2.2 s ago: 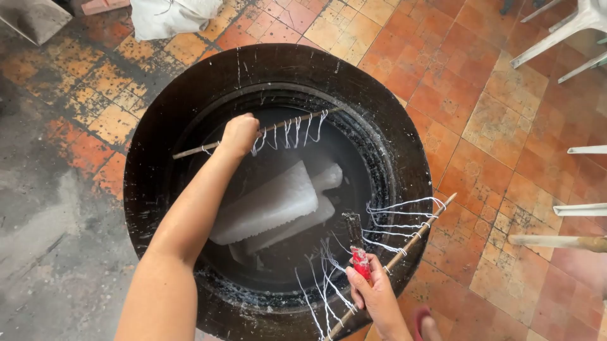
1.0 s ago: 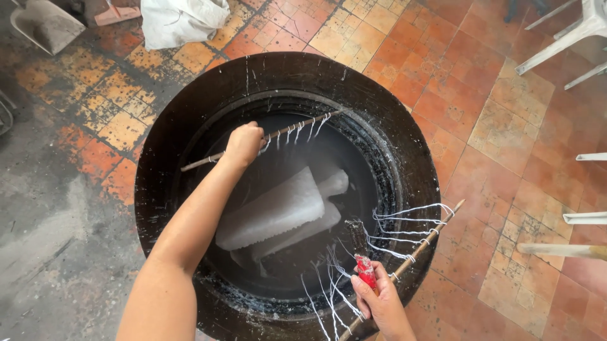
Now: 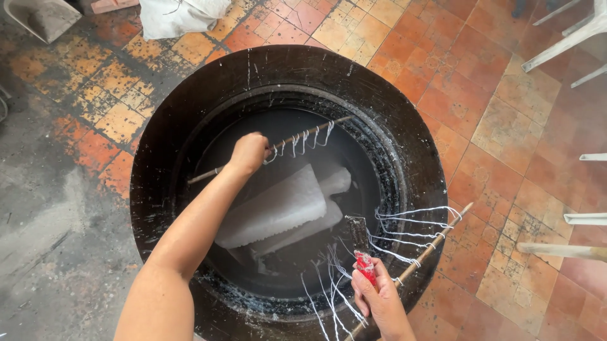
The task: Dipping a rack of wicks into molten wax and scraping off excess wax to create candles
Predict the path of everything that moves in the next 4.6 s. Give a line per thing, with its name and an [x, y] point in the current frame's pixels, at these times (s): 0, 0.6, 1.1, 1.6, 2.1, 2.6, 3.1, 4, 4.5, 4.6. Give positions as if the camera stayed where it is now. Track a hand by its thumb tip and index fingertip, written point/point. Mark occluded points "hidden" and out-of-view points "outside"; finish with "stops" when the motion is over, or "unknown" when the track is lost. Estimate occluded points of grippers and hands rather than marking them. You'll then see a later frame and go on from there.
wooden stick with white wicks: [269, 148] [273, 156] [271, 150] [267, 132] [280, 146] [274, 146] [275, 151] [278, 144] [282, 151] [281, 145]
red-handled metal scraper: [362, 256] [367, 256] [359, 254] [355, 249] [353, 249] [351, 249] [350, 250] [351, 248] stops
left hand: [269, 153]/[264, 151] [272, 159]/[269, 159] [268, 155]/[267, 154] [259, 134]/[257, 136] [275, 150]/[273, 151] [268, 152]/[265, 152] [269, 155]/[265, 154] [263, 149]/[266, 149] [272, 154]/[273, 154] [268, 148]/[270, 149]
right hand: [354, 273]/[353, 268] [364, 269]/[357, 269] [356, 269]/[350, 267] [352, 263]/[346, 263] [350, 262]/[343, 261] [349, 263]/[343, 263] [347, 264]/[342, 264] [349, 262]/[343, 262] stops

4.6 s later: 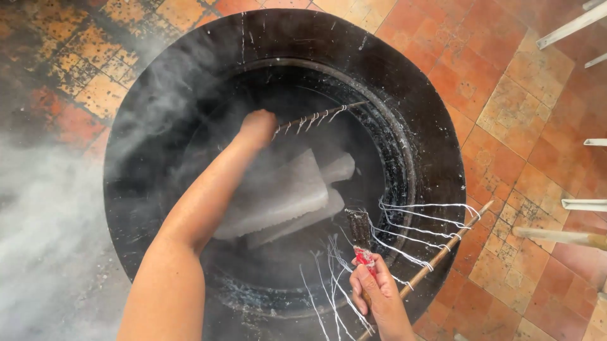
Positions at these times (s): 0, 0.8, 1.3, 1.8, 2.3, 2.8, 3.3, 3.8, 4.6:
wooden stick with white wicks: [280, 128] [276, 127] [279, 125] [276, 121] [283, 128] [283, 134] [282, 133] [281, 126] [272, 117]
left hand: [265, 131]/[268, 132] [260, 130]/[264, 132] [263, 127]/[265, 128] [257, 126]/[263, 126] [273, 129]/[271, 130] [276, 135]/[273, 136] [273, 134]/[269, 134] [273, 129]/[267, 124] [254, 116]/[259, 121]
right hand: [359, 267]/[350, 263] [362, 267]/[354, 264] [361, 267]/[355, 261] [364, 266]/[354, 261] [361, 267]/[354, 262] [363, 267]/[354, 267] [361, 268]/[352, 264] [360, 270]/[352, 260] [366, 272]/[363, 272]

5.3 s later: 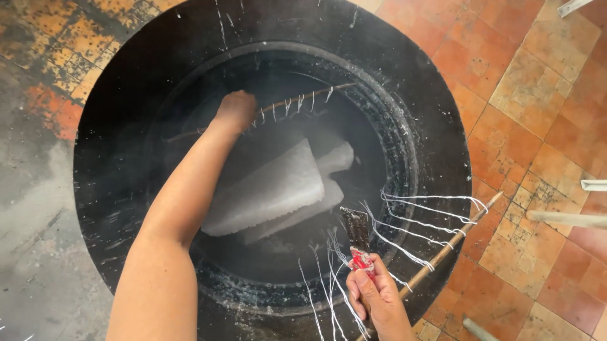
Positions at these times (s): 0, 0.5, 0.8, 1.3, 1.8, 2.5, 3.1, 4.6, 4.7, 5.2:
wooden stick with white wicks: [261, 110] [262, 118] [260, 120] [259, 123] [270, 112] [266, 118] [264, 118] [262, 115] [261, 115] [258, 119]
left hand: [245, 112]/[245, 115] [252, 125]/[249, 120] [246, 118]/[249, 115] [243, 123]/[246, 127] [251, 118]/[253, 120] [253, 121]/[248, 127] stops
right hand: [358, 270]/[351, 269] [357, 266]/[348, 263] [356, 266]/[351, 268] [355, 267]/[348, 263] [353, 265]/[345, 262] [352, 263]/[342, 251] [349, 268]/[345, 264] stops

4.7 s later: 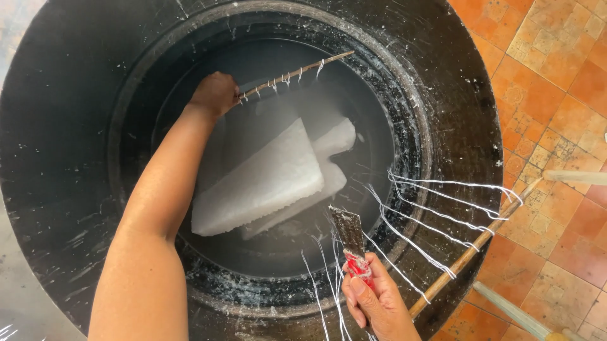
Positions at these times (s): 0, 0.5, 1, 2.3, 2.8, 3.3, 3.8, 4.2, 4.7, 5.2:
wooden stick with white wicks: [245, 94] [242, 99] [236, 87] outside outside outside outside outside outside outside
red-handled metal scraper: [354, 255] [353, 255] [374, 256] [382, 234] [434, 254] [452, 218] hidden outside outside [583, 333]
left hand: [240, 98]/[235, 102] [238, 102]/[231, 106] [220, 96]/[216, 99] outside outside unknown
right hand: [353, 278]/[343, 267] [353, 278]/[345, 270] [345, 284]/[350, 285] [395, 289]/[397, 224] [446, 309]/[445, 247] [457, 278]/[466, 216] outside outside outside outside/[527, 314]

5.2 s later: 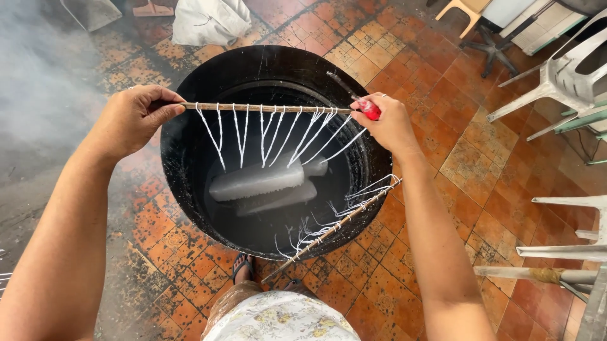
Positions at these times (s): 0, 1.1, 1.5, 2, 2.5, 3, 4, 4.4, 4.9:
wooden stick with white wicks: [289, 109] [290, 111] [291, 108] [288, 100] [293, 94] [295, 49] [284, 40] [279, 30] [283, 29]
red-handled metal scraper: [358, 100] [343, 99] [347, 99] [383, 141] [360, 150] [329, 164] [317, 145] [305, 157] [338, 124]
left hand: [180, 108]/[183, 111] [186, 108]/[190, 111] [186, 108]/[189, 111] [173, 108]/[177, 111] [169, 105]/[172, 108] [154, 65]/[156, 72] [149, 64]/[147, 65] [137, 58]/[135, 51] [137, 56]/[136, 53]
right hand: [353, 114]/[354, 105] [339, 113]/[345, 110] [338, 113]/[349, 102] [384, 149]/[380, 153] [352, 152]/[355, 162] [332, 166]/[338, 172] [317, 147]/[323, 156] [307, 159]/[313, 166] [340, 129]/[340, 135]

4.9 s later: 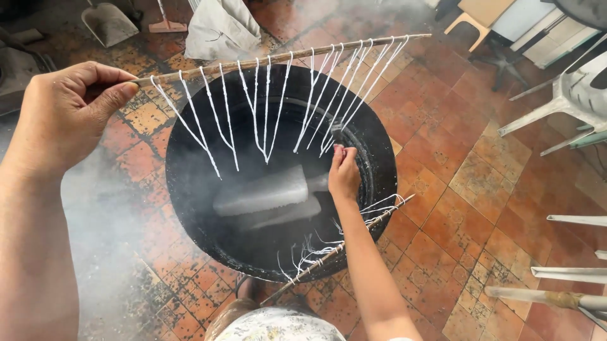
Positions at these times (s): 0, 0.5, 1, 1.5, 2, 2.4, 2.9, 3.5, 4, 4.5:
wooden stick with white wicks: [280, 58] [289, 67] [299, 77] [306, 68] [309, 73] [317, 65] [317, 75] [336, 70] [320, 88] [316, 77]
red-handled metal scraper: [339, 144] [331, 166] [323, 131] [306, 184] [295, 137] [287, 174] [316, 139] [289, 183] [283, 151] [270, 198]
left hand: [134, 87]/[133, 84] [155, 99]/[155, 94] [169, 111]/[170, 107] [172, 104]/[173, 102] [182, 111]/[183, 107] [184, 103]/[187, 104] [195, 111]/[199, 112] [210, 107]/[212, 107] [208, 119]/[210, 119] [206, 110]/[208, 110]
right hand: [340, 150]/[341, 156] [333, 166]/[335, 184] [324, 135]/[326, 149] [309, 185]/[314, 192] [297, 146]/[300, 149] [290, 178]/[294, 186] [321, 153]/[318, 158] [293, 186]/[300, 193] [285, 162]/[287, 170] [274, 199]/[283, 205]

